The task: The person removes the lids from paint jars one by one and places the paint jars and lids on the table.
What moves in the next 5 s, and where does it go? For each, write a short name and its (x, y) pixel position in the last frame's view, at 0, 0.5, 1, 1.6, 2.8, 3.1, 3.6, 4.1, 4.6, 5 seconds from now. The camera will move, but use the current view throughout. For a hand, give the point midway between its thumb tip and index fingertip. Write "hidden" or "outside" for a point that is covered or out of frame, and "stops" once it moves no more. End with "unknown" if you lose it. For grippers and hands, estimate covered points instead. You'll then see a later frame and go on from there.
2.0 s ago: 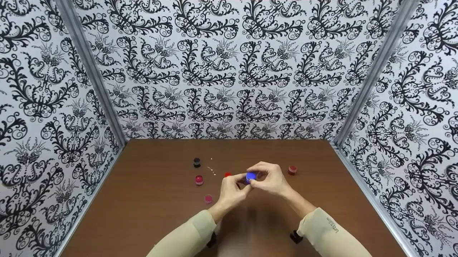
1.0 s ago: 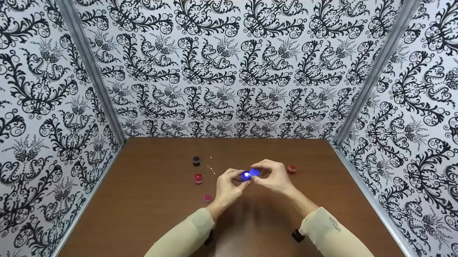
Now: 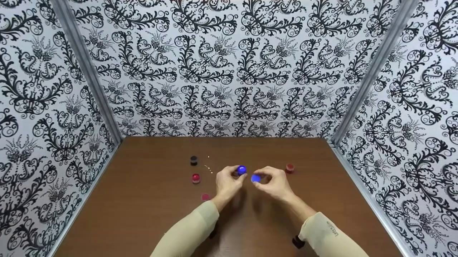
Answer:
blue jar lid: (255, 178) (254, 186) (253, 189) (251, 190) (249, 192) stops
left hand: (246, 173) (246, 172) (247, 174) (246, 179) (248, 178) (246, 179) (244, 172) (227, 163) (206, 160) (193, 161)
right hand: (255, 180) (254, 188) (252, 192) (251, 194) (248, 195) (247, 195) (251, 191) (252, 180) (246, 169) (239, 168)

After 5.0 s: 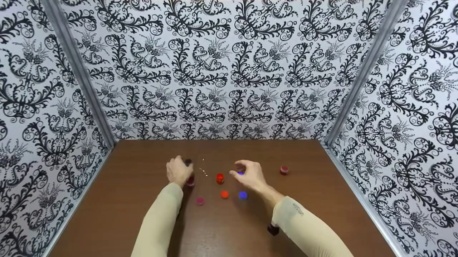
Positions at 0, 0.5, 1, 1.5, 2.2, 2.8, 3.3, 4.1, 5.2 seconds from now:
black paint jar: (188, 164) (188, 164) (189, 163) (189, 163) (192, 157) (213, 161) (223, 168) (229, 172) (231, 175)
black jar lid: (188, 161) (188, 161) (189, 160) (189, 161) (194, 155) (215, 159) (226, 165) (233, 169) (234, 172)
left hand: (188, 164) (188, 168) (189, 166) (189, 167) (197, 159) (219, 162) (231, 169) (235, 174) (239, 179)

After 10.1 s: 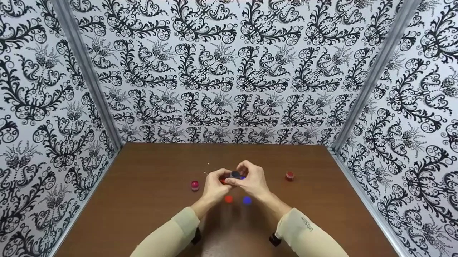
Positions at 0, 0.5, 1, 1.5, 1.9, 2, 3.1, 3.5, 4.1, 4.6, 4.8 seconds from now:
black paint jar: (233, 177) (231, 177) (228, 177) (223, 176) (217, 173) (215, 172) (193, 170) (186, 172) (179, 179) (178, 182) (180, 184)
black jar lid: (235, 174) (233, 174) (230, 173) (228, 171) (227, 172) (226, 172) (209, 184) (204, 186) (196, 194) (193, 203) (194, 204)
left hand: (237, 182) (235, 181) (234, 180) (230, 180) (221, 175) (220, 174) (197, 172) (190, 174) (184, 181) (182, 186) (184, 187)
right hand: (233, 178) (231, 178) (229, 176) (227, 173) (225, 175) (224, 175) (208, 187) (203, 190) (194, 199) (193, 208) (192, 209)

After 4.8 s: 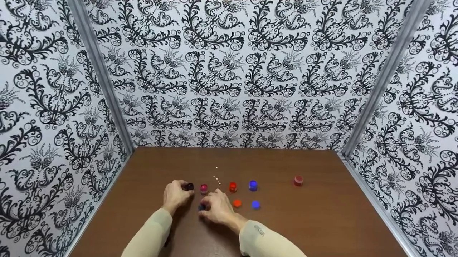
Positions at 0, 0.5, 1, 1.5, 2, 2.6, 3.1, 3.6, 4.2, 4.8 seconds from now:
left hand: (192, 190) (192, 192) (191, 193) (192, 187) (205, 186) (222, 188) (229, 189) (238, 190) (248, 192) (253, 198)
right hand: (201, 212) (201, 214) (201, 215) (204, 206) (216, 196) (237, 189) (250, 187) (263, 184) (281, 184) (297, 186)

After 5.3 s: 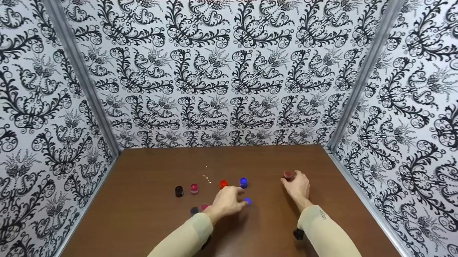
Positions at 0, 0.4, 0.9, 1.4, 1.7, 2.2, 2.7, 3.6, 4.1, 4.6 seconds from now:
dark red paint jar with lid: (288, 175) (288, 175) (288, 175) (287, 175) (288, 175) (288, 176) (284, 174) (274, 174) (265, 176) (260, 179)
left hand: (247, 199) (248, 199) (251, 199) (252, 200) (252, 199) (255, 196) (255, 191) (258, 182) stops
right hand: (289, 179) (288, 179) (288, 178) (288, 179) (289, 179) (288, 179) (283, 178) (273, 178) (264, 180) (260, 185)

